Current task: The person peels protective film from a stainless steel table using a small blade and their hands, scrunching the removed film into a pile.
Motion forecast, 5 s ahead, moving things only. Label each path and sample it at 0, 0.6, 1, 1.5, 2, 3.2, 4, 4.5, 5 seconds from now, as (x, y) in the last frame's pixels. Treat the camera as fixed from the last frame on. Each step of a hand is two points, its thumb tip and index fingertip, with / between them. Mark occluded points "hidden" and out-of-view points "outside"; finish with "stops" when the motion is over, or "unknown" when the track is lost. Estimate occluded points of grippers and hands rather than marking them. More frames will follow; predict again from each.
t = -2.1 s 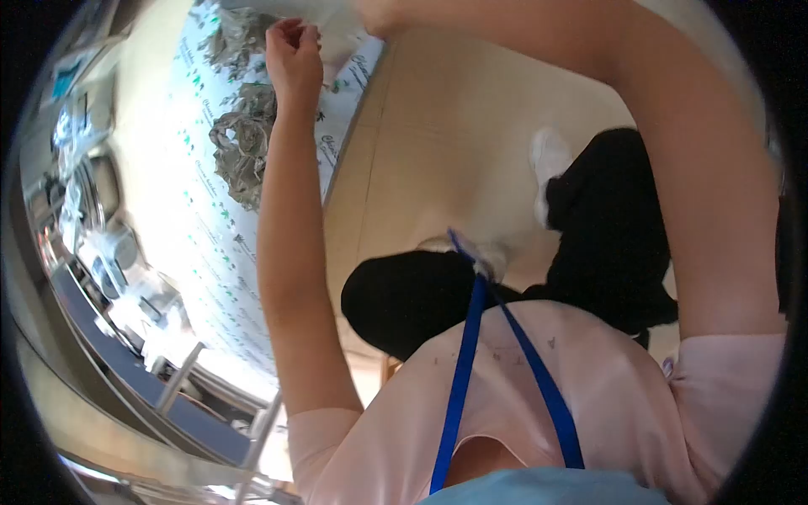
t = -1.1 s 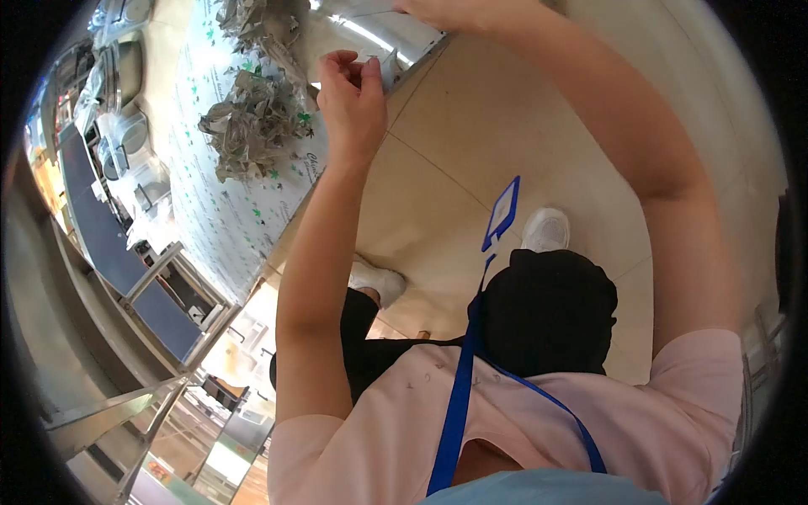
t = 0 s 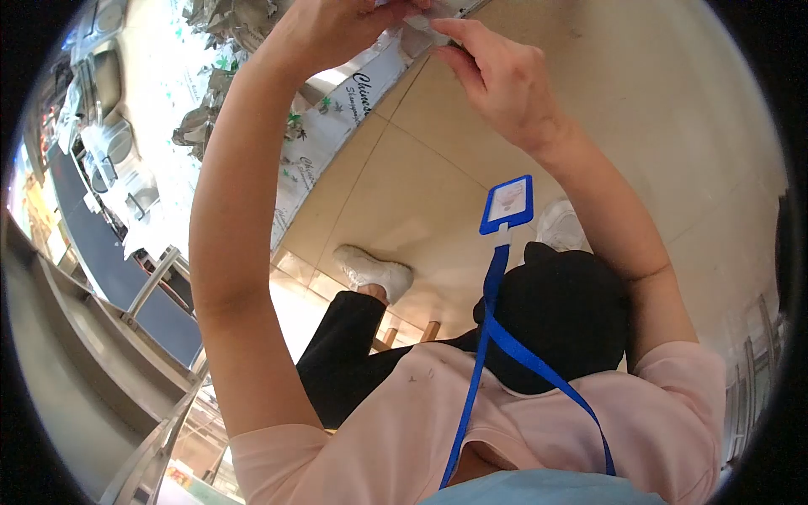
printed protective film piece: (417, 30) (416, 29) (406, 31) (397, 42) (383, 32) (374, 71) (389, 82) (368, 107) (363, 133)
left hand: (408, 9)/(420, 1) (401, 8)/(410, 4) (388, 19)/(399, 11) (378, 28)/(388, 23) (371, 21)/(377, 8) (377, 65)/(368, 53) (373, 86)/(379, 77) (370, 139)/(368, 135) (365, 181)/(362, 180)
right hand: (441, 49)/(438, 29) (442, 50)/(435, 34) (434, 57)/(425, 40) (419, 67)/(413, 49) (447, 21)/(453, 8) (405, 77)/(404, 65) (408, 98)/(408, 89) (404, 146)/(403, 136) (403, 185)/(403, 172)

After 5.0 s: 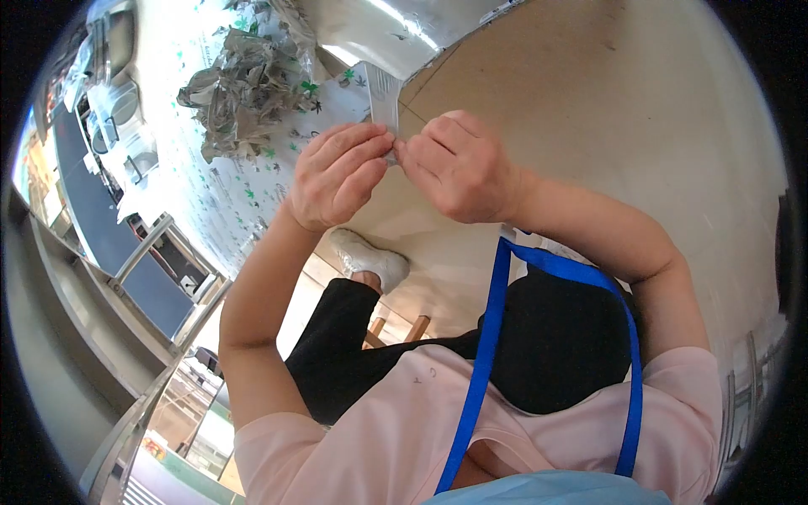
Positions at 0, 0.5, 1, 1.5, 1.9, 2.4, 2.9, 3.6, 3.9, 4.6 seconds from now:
printed protective film piece: (384, 111) (354, 91) (370, 92) (367, 122) (368, 122) (352, 161) (252, 139) (207, 118) (212, 93) hidden
left hand: (380, 162)/(378, 160) (329, 117)/(319, 100) (348, 95)/(364, 79) (356, 128)/(357, 117) (355, 122)/(370, 98) (352, 154)/(354, 139) (256, 142)/(254, 127) (213, 109)/(199, 114) (213, 95)/(185, 107) (338, 97)/(329, 88)
right hand: (421, 172)/(422, 158) (390, 97)/(395, 89) (390, 108)/(390, 101) (394, 147)/(390, 137) (395, 114)/(389, 99) (385, 164)/(366, 152) (371, 108)/(368, 93) (389, 120)/(407, 114) (437, 61)/(438, 84) (436, 63)/(437, 77)

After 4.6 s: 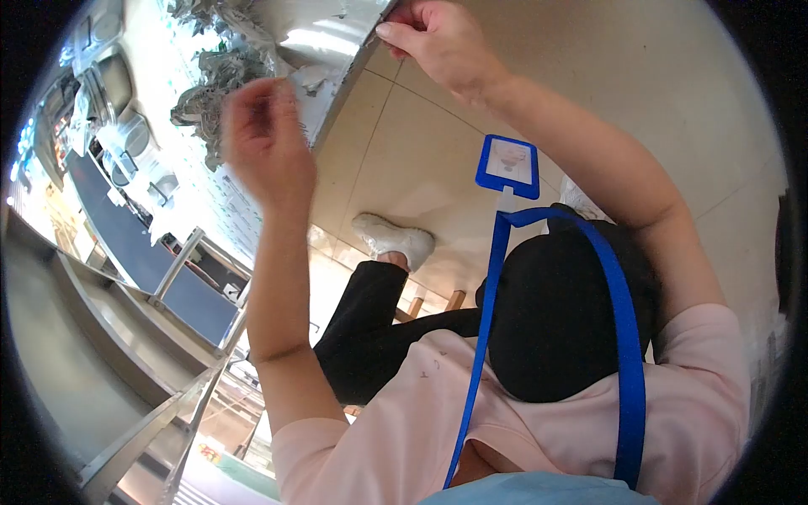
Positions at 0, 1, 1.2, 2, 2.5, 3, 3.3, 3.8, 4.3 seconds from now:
left hand: (286, 87)/(278, 81) (360, 43)/(342, 60) (368, 44)/(345, 61) (361, 69)/(341, 74) (348, 72)/(332, 74) (366, 52)/(332, 61) (371, 50)/(332, 59) (373, 63)/(329, 67) (355, 69)/(319, 79)
right hand: (381, 30)/(390, 43) (379, 25)/(394, 30) (380, 22)/(391, 29) (370, 42)/(378, 46) (371, 44)/(378, 48) (378, 45)/(384, 47) (375, 41)/(383, 41) (381, 48)/(387, 52) (366, 57)/(368, 64)

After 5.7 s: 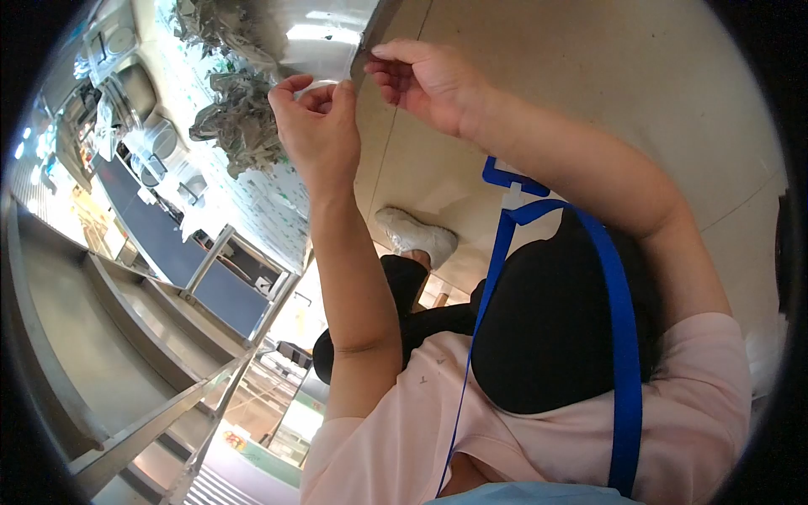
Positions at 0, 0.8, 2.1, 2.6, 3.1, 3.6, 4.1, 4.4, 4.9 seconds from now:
narrow scrap of protective film: (362, 53) (364, 44) (369, 34) (377, 31) (385, 28) (379, 34) (397, 14) (396, 18) (177, 2)
left hand: (348, 80)/(311, 82) (334, 84)/(305, 78) (320, 61)/(304, 55) (328, 64)/(313, 58) (371, 33)/(374, 17) (372, 33)/(371, 23) (391, 30)/(388, 20) (389, 21)/(382, 13) (174, 3)/(163, 5)
right hand: (378, 50)/(374, 56) (371, 46)/(369, 54) (374, 34)/(372, 45) (378, 29)/(382, 38) (392, 25)/(388, 37) (377, 19)/(380, 30) (395, 1)/(395, 14) outside/(396, 4) outside

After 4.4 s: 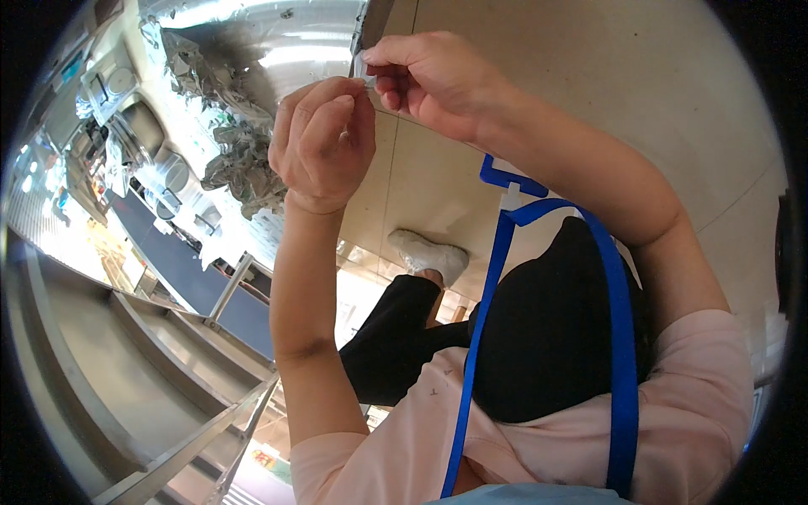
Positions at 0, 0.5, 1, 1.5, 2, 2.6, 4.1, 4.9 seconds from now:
narrow scrap of protective film: (366, 82) (164, 94) (224, 102) hidden hidden hidden hidden hidden
small flat metal blade: hidden hidden hidden hidden hidden outside (339, 60) (334, 52)
left hand: (361, 85)/(347, 92) (161, 96)/(151, 99) (226, 103)/(218, 110) (230, 100)/(225, 98) (300, 36)/(292, 34) (356, 57)/(345, 51) (305, 56)/(264, 50) (312, 44)/(265, 29)
right hand: (362, 53)/(367, 63) outside (359, 63)/(372, 48) (414, 18)/(414, 15) (360, 43)/(371, 42) outside (357, 85)/(358, 110) (350, 76)/(332, 114)

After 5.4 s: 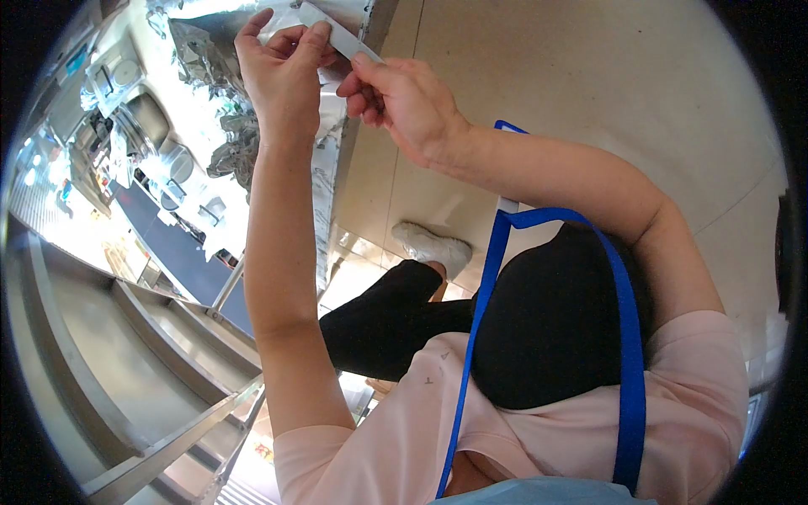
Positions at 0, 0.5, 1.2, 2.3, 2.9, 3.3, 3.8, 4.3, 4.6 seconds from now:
small flat metal blade: (340, 37) (340, 27) (331, 30) (333, 32) (332, 38) (330, 27) (329, 50) outside outside
left hand: (323, 26)/(276, 15) (318, 23)/(277, 8) (324, 28)/(279, 12) (323, 26)/(277, 24) (320, 32)/(277, 30) (320, 24)/(275, 22) (300, 51)/(238, 6) outside outside
right hand: (359, 55)/(342, 94) (362, 47)/(354, 88) (368, 42)/(351, 86) (370, 34)/(360, 80) (366, 43)/(360, 91) (366, 33)/(359, 79) (393, 36)/(369, 101) outside outside

